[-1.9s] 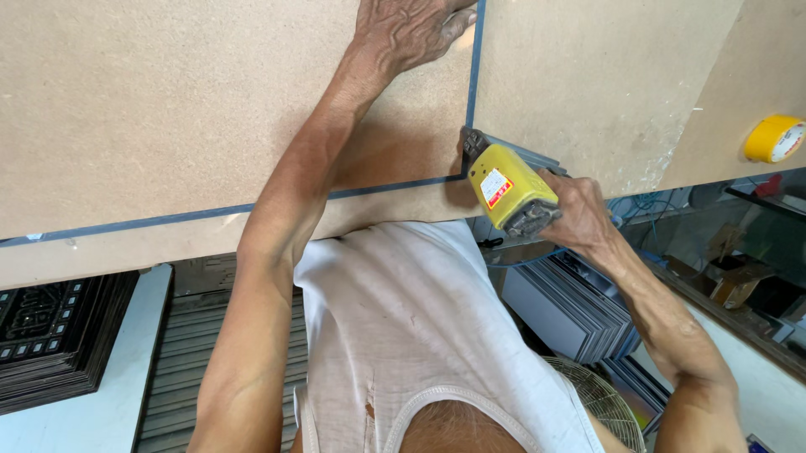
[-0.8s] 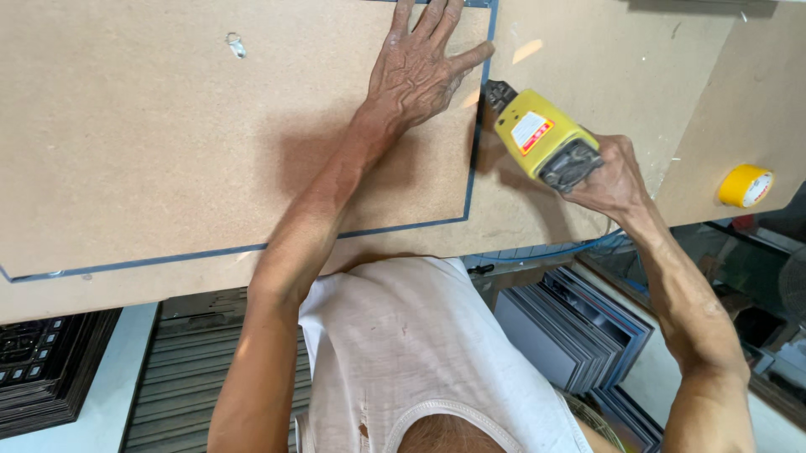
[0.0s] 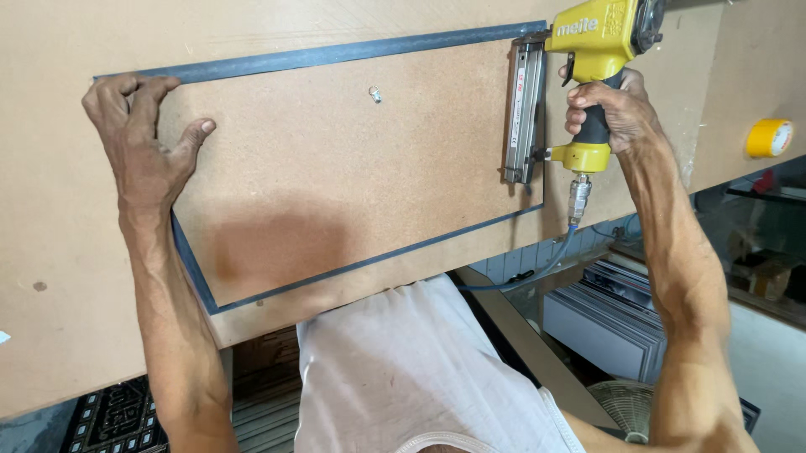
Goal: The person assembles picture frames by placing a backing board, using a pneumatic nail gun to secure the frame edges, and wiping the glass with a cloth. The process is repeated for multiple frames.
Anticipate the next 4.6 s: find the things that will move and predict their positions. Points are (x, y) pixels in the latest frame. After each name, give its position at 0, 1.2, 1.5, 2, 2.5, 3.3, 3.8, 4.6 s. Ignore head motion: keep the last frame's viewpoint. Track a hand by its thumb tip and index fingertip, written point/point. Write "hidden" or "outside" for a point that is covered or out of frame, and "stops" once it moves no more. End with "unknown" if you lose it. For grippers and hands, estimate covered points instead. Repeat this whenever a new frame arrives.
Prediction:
yellow pneumatic nail gun: (587, 82) (494, 97) (490, 93) (494, 95) (382, 96) (317, 96) (257, 115) (287, 216)
picture frame with calligraphy and backing: (359, 164) (313, 177) (318, 177) (317, 175) (309, 178) (286, 192) (282, 195) (242, 168)
left hand: (217, 137)/(176, 96) (246, 138)/(204, 102) (251, 135)/(214, 98) (254, 132)/(218, 98) (270, 118)/(222, 73) (260, 124)/(162, 66) (244, 184)/(204, 163) (257, 258)/(237, 251)
right hand: (578, 97)/(568, 72) (489, 134)/(475, 104) (483, 133)/(469, 104) (488, 135)/(476, 106) (390, 145)/(369, 113) (337, 155)/(311, 113) (292, 178)/(260, 141) (324, 267)/(291, 233)

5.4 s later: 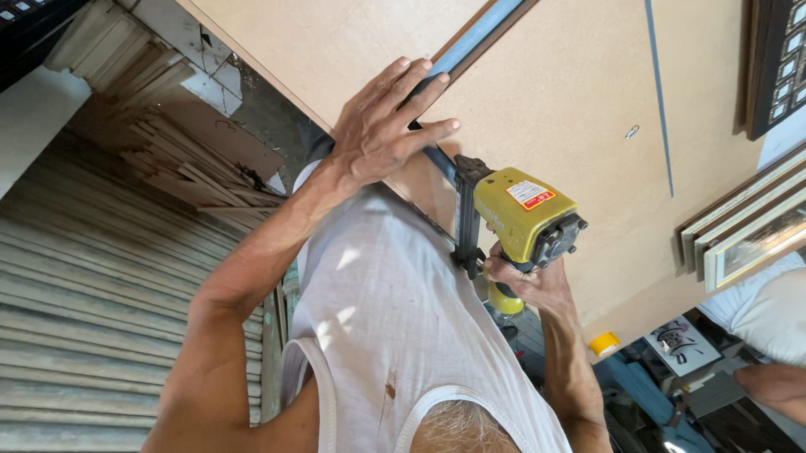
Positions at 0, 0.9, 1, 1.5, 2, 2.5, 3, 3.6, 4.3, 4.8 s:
yellow pneumatic nail gun: (516, 224) (521, 262) (524, 267) (525, 283) (543, 317) (545, 321) (550, 322) (582, 279) (593, 264) (593, 264)
picture frame with calligraphy and backing: (554, 126) (536, 148) (538, 154) (526, 155) (488, 144) (487, 148) (482, 148) (541, 131) (628, 180) (659, 195)
left hand: (426, 121)/(456, 123) (445, 150)/(482, 159) (476, 184)/(500, 184) (482, 195)/(505, 191) (513, 234)/(535, 236) (512, 239)/(533, 239) (512, 241)/(532, 241) (509, 169)/(541, 127) outside (769, 181)/(789, 183)
right hand: (489, 266)/(494, 236) (502, 292)/(510, 262) (504, 298)/(512, 268) (506, 313)/(512, 284) (524, 336)/(533, 314) (527, 338)/(535, 317) (531, 336)/(539, 317) (582, 288)/(583, 285) (650, 309)/(653, 293) (525, 291)/(523, 289)

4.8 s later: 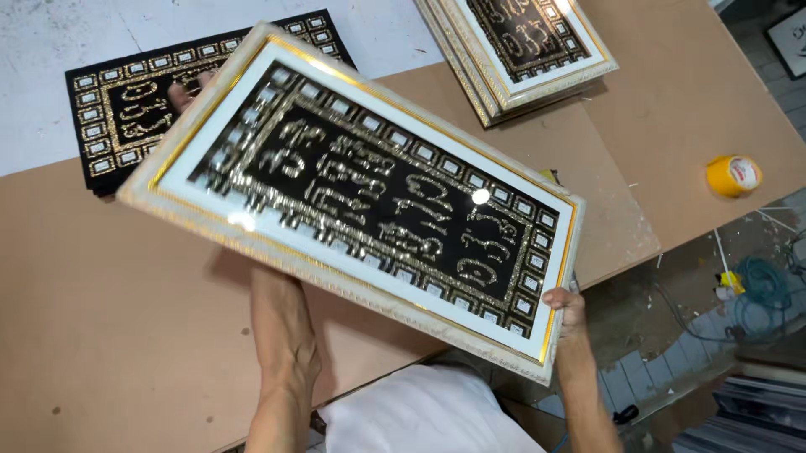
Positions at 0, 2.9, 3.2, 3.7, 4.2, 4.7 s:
gray-backed picture frame with glass: hidden outside (21, 272) (271, 292) (230, 303) (277, 294)
plaid cloth: outside outside outside outside (280, 285) (371, 251)
right hand: (552, 294)/(550, 295) outside (268, 249)/(269, 197) (352, 314)/(354, 303) (286, 315)/(295, 283) (363, 283)/(375, 255)

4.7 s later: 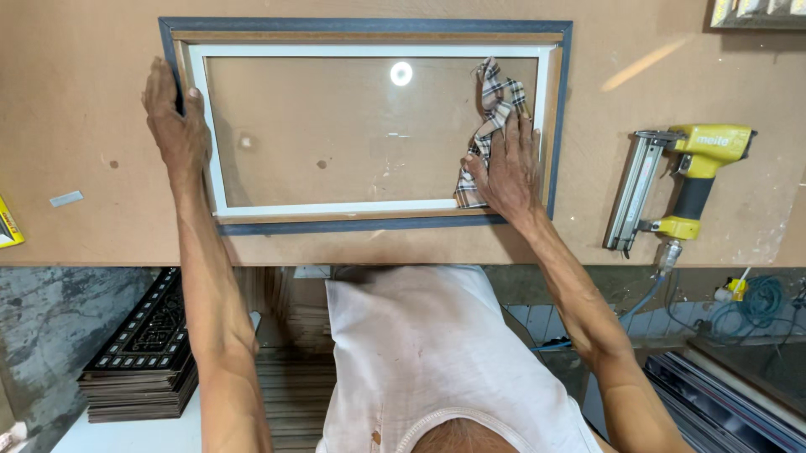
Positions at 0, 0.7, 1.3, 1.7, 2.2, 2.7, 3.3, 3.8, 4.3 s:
gray-backed picture frame with glass: (371, 128) (383, 137) (368, 135) (369, 134) (366, 133) (367, 135) (375, 135) (380, 138) (391, 126)
plaid cloth: (494, 126) (267, 117) (520, 143) (519, 142) (517, 144) (518, 137) (515, 139) (489, 99) (228, 114)
left hand: (194, 88)/(167, 63) (209, 95)/(189, 69) (461, 162)/(446, 117) (472, 154)/(462, 112) (467, 131)/(446, 80) (490, 172)/(479, 125) (454, 132)/(447, 80) (216, 80)/(172, 44) (220, 85)/(207, 49)
right hand: (471, 159)/(499, 134) (290, 179)/(287, 124) (478, 185)/(507, 160) (476, 184)/(504, 157) (478, 184)/(507, 156) (480, 185)/(507, 157) (483, 187)/(511, 161) (473, 165)/(497, 120) (249, 161)/(251, 87)

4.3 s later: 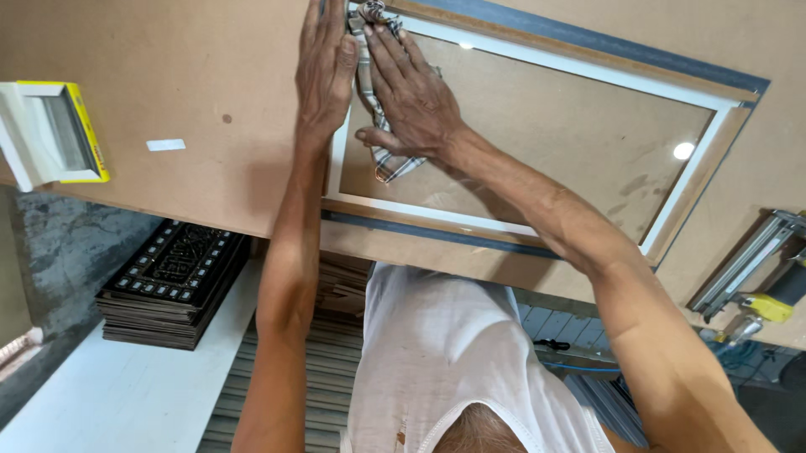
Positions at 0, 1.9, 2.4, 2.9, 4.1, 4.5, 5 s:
gray-backed picture frame with glass: (516, 136) hidden (521, 130) (508, 136) (478, 161) stops
plaid cloth: (380, 101) (369, 157) (381, 184) (635, 195) outside stops
right hand: (352, 136)/(371, 50) (342, 166)/(357, 89) (375, 185)/(349, 177) (596, 178)/(675, 142) outside outside outside

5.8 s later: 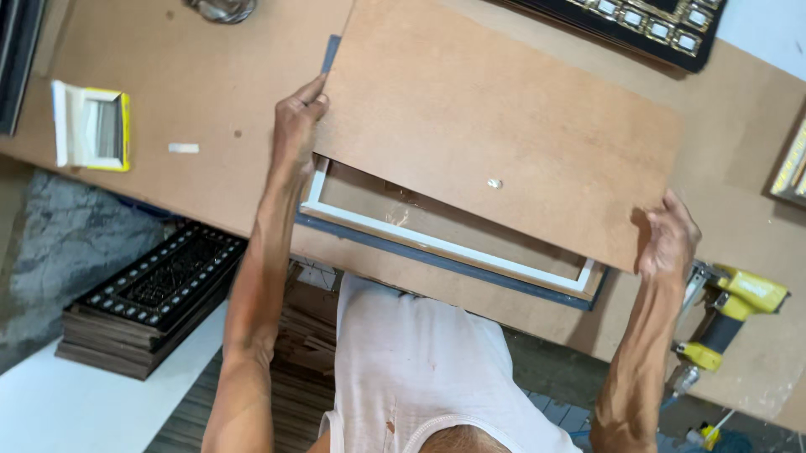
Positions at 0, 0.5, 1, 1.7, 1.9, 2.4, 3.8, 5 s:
gray-backed picture frame with glass: (447, 233) (447, 233) (474, 169) (437, 190) (436, 193) (432, 197) (459, 191) (466, 174)
black calligraphy board with brown back: (497, 126) (475, 175) (473, 173) (451, 196) (451, 198) (446, 201) (462, 187) (459, 176)
left hand: (328, 107)/(330, 84) (324, 177)/(311, 154) (324, 172)/(308, 145) (322, 242)/(283, 158) (321, 247)/(283, 163) (325, 242)/(287, 168) (380, 87)/(377, 65) (429, 257)/(439, 221)
right hand: (652, 215)/(654, 188) (610, 259)/(631, 230) (608, 245)/(628, 221) (558, 310)/(596, 275) (561, 309)/(597, 276) (564, 306)/(597, 277) (610, 196)/(642, 158) (468, 123)/(484, 84)

